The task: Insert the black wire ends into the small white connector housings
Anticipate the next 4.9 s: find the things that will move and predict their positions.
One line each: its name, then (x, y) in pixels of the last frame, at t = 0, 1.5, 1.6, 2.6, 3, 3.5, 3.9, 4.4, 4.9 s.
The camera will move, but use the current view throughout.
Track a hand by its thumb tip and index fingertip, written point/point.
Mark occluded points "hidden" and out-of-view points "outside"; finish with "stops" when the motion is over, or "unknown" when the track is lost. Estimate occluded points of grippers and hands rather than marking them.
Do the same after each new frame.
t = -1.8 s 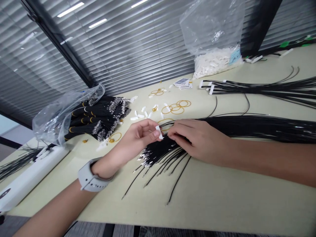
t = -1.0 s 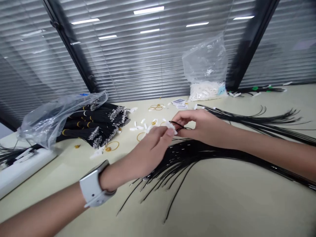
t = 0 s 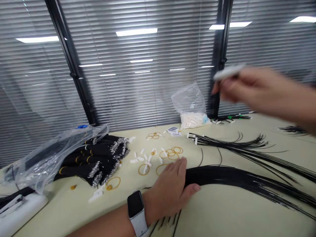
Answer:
white connector housing with black wires: (230, 72) (163, 183) (164, 181) (165, 186) (165, 185) (166, 186) (167, 187) stops
left hand: (199, 187)/(187, 160) (167, 179)/(166, 180) (167, 179)/(166, 180) (169, 183)/(167, 183) (167, 183)/(166, 182) (171, 185)/(168, 186) (172, 186)/(169, 186) (172, 186)/(171, 188) (173, 188)/(174, 188)
right hand: (221, 87)/(214, 94) (175, 200)/(178, 204) (176, 195)/(179, 200) (178, 179)/(181, 185) (178, 179)/(179, 184) (178, 182)/(179, 187) stops

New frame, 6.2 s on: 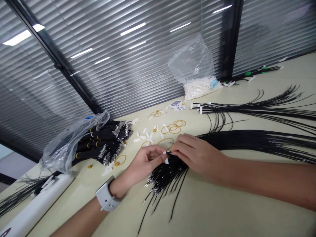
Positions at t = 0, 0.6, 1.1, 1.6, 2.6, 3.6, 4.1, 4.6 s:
white connector housing with black wires: (166, 158) (167, 160) (168, 161) (163, 154) (159, 152) (165, 159) (164, 157) (160, 153)
left hand: (169, 155)/(169, 156) (170, 157)/(171, 155) (171, 160)/(173, 159) (166, 152)/(165, 152) (162, 151)/(161, 151) (168, 157)/(169, 158) (167, 156)/(166, 155) (163, 151)/(162, 151)
right hand: (177, 151)/(177, 157) (175, 153)/(177, 160) (175, 156)/(175, 162) (175, 164)/(178, 166) (180, 147)/(173, 151) (176, 153)/(178, 158) (178, 167)/(177, 169) (176, 152)/(177, 157)

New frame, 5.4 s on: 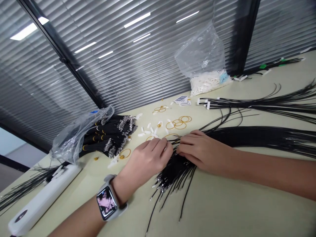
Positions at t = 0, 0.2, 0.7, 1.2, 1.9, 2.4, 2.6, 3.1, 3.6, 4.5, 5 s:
left hand: (164, 148)/(169, 144) (163, 149)/(169, 144) (164, 144)/(163, 141) (163, 144)/(163, 141) (166, 145)/(164, 143) (166, 144)/(164, 142) (165, 144)/(164, 143) (166, 145)/(164, 143) (167, 145)/(165, 143) (170, 147)/(167, 145) (169, 147)/(167, 145)
right hand: (182, 151)/(182, 156) (179, 153)/(181, 155) (185, 142)/(183, 147) (188, 144)/(189, 150) (188, 144)/(189, 150) (189, 145)/(190, 151) (187, 146)/(189, 152) (185, 150)/(189, 156) (188, 146)/(189, 150) (185, 149)/(188, 153) (188, 151)/(189, 155)

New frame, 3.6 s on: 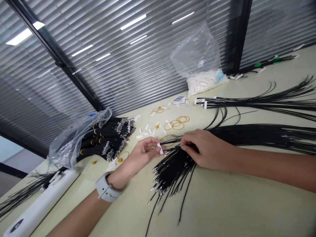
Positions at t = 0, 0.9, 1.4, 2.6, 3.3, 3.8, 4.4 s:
right hand: (186, 147)/(187, 152) (183, 150)/(186, 154) (186, 152)/(187, 156) (187, 152)/(187, 157) (179, 144)/(179, 148) (185, 143)/(185, 147) (186, 148)/(187, 152)

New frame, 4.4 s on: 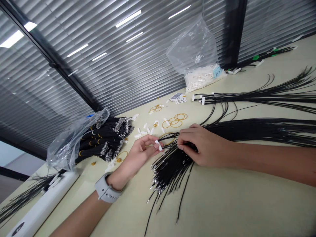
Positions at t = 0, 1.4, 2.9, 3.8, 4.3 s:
white connector housing with black wires: (159, 145) (163, 149) (165, 151) (154, 153) (137, 133)
left hand: (162, 144)/(159, 141) (167, 147)/(164, 145) (169, 149)/(165, 146) (141, 137)/(148, 129) (172, 200)/(168, 171)
right hand: (184, 146)/(184, 150) (178, 144)/(181, 149) (179, 149)/(180, 154) (180, 123)/(172, 115) (152, 131)/(159, 130)

